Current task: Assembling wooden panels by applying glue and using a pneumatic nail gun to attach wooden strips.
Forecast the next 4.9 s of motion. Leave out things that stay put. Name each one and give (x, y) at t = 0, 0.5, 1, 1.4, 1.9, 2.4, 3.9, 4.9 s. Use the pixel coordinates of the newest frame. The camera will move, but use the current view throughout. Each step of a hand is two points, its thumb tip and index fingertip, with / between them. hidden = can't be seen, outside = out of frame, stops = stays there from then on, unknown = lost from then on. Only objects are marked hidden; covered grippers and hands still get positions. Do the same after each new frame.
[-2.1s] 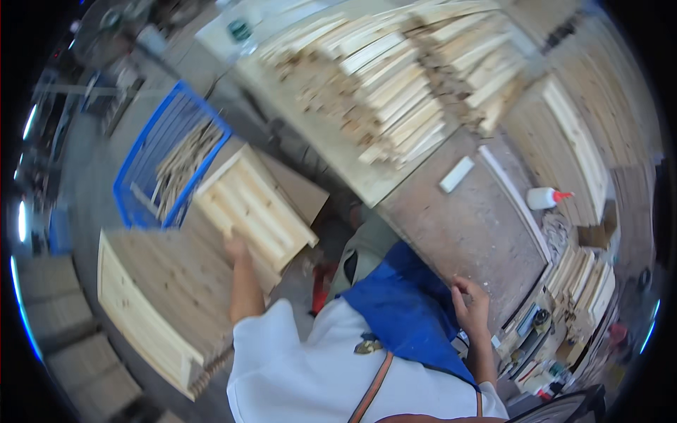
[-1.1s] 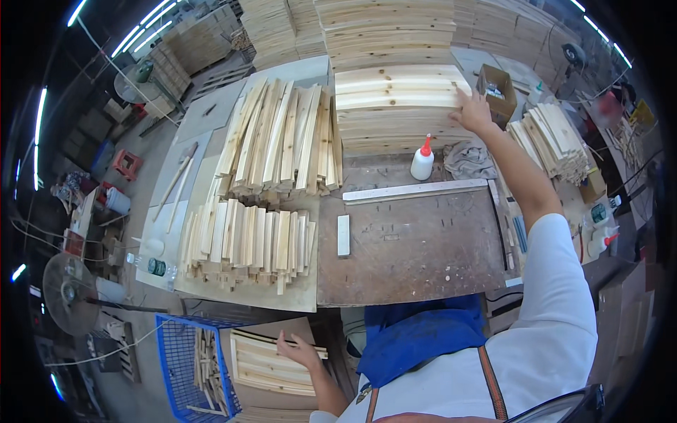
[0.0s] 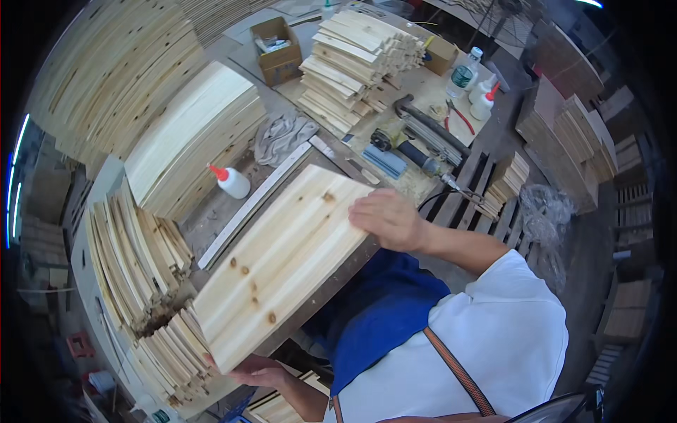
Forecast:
knotty pine panel: (277, 264) (294, 247) (295, 237) (289, 227) (284, 245) (299, 233) (287, 237) (287, 237)
white glue bottle with red nozzle: (233, 182) (233, 182) (233, 182) (233, 182) (233, 182) (229, 187) (246, 269) (254, 281)
left hand: (234, 365)/(210, 355) (280, 333)/(252, 331) (284, 317)/(255, 312) (278, 312)/(253, 309) (265, 312)/(244, 312) (272, 308)/(260, 318) (282, 294)/(256, 296) (286, 294)/(259, 296)
right hand: (368, 218)/(359, 215) (371, 251)/(362, 237) (371, 238)/(361, 226) (364, 236)/(356, 223) (236, 183)/(217, 215) (227, 176)/(216, 190) (270, 263)/(264, 235) (277, 273)/(268, 246)

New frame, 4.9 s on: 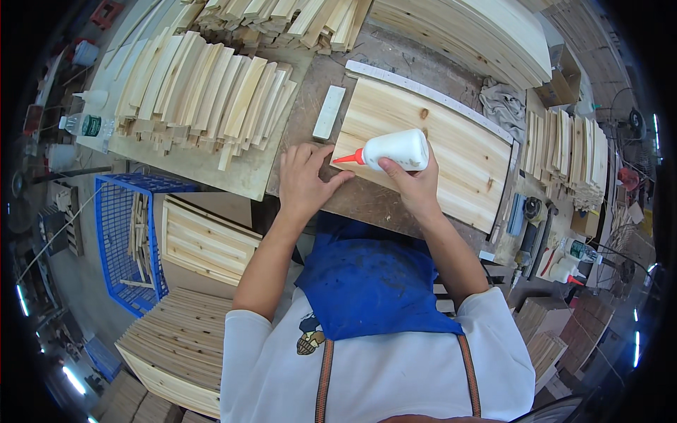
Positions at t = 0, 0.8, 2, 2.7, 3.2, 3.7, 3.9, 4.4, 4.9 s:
white glue bottle with red nozzle: (394, 151) (393, 148) (421, 77) (474, 105) (510, 136) (534, 166) (534, 172) (530, 212) (523, 248)
left hand: (349, 177)/(331, 149) (350, 178)/(332, 149) (341, 185)/(322, 155) (325, 182)/(309, 154) (308, 175)/(293, 148) (299, 168)/(282, 143) (299, 165)/(282, 142) (299, 159)/(282, 136) (286, 160)/(271, 138)
right hand: (378, 161)/(398, 137) (378, 160)/(397, 134) (393, 86)/(412, 75) (443, 105)/(460, 98) (479, 127)/(491, 126) (511, 153)/(520, 155) (514, 158)/(524, 161) (508, 197)/(516, 199) (497, 232)/(507, 231)

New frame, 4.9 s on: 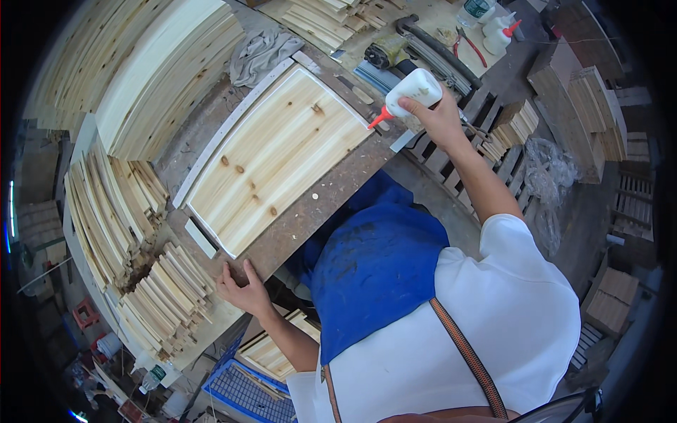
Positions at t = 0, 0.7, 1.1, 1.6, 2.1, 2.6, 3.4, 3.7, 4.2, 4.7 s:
white glue bottle with red nozzle: (411, 94) (340, 129) (279, 172) (220, 226) (204, 214) (211, 97) stops
long wooden strip: hidden hidden hidden hidden hidden hidden (122, 180) (138, 230) (168, 231) (200, 266)
long wooden strip: hidden hidden hidden hidden hidden hidden (138, 179) (159, 218) (188, 201) (203, 244)
left hand: (245, 262)/(224, 264) (274, 270)/(246, 274) (289, 267)/(254, 271) (301, 265)/(265, 268) (297, 270)/(269, 269) (169, 228)/(152, 230) (159, 223)/(154, 229) (197, 282)/(198, 281) (257, 289)/(251, 281) (254, 273)/(256, 262)
right hand: (399, 103)/(409, 86) (345, 138)/(353, 105) (308, 169)/(308, 131) (264, 206)/(262, 165) (238, 193)/(240, 175) (224, 81)/(216, 93) (284, 137)/(274, 160) (281, 167)/(276, 181) (209, 250)/(203, 240) (223, 260)/(214, 255)

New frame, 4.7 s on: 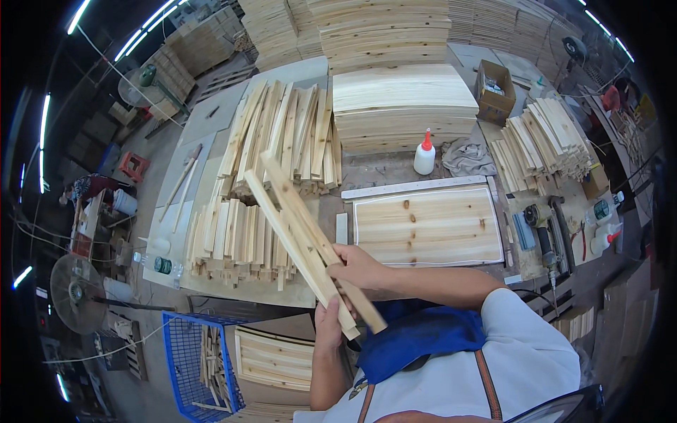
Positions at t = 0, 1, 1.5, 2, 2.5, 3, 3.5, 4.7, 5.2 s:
long wooden strip: (299, 252) (408, 268) (427, 275) (433, 270) (429, 275) (428, 263) (404, 206) (406, 202) (419, 199)
long wooden strip: (320, 241) (432, 273) (471, 282) (479, 280) (489, 277) (489, 278) (487, 287) (482, 287) (445, 288)
left hand: (333, 294)/(339, 289) (370, 310)/(377, 304) (370, 301)/(375, 284) (376, 288)/(385, 269) (373, 291)/(380, 276) (397, 275)/(401, 257) (384, 218)/(392, 203) (388, 208)/(391, 198) (398, 309)/(408, 295)
right hand: (324, 265)/(318, 256) (413, 259)/(407, 260) (453, 271)/(447, 266) (464, 271)/(459, 269) (484, 264)/(480, 261) (493, 262)/(489, 264) (488, 276)/(480, 274) (474, 276)/(458, 279) (444, 290)/(430, 304)

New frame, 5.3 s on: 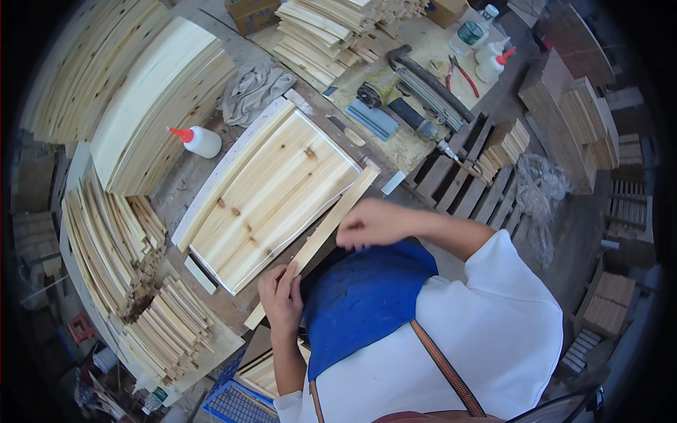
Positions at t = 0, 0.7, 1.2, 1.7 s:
long wooden strip: (315, 241) (304, 250) (285, 270) (285, 270)
short wooden strip: hidden (310, 58) (292, 173) (312, 198)
left hand: (297, 278)/(294, 264) (296, 270)/(289, 261) (310, 222)/(301, 206) (311, 197)/(317, 183)
right hand: (336, 226)/(341, 233) (336, 76)/(340, 68) (354, 183)/(351, 170) (344, 220)/(334, 202)

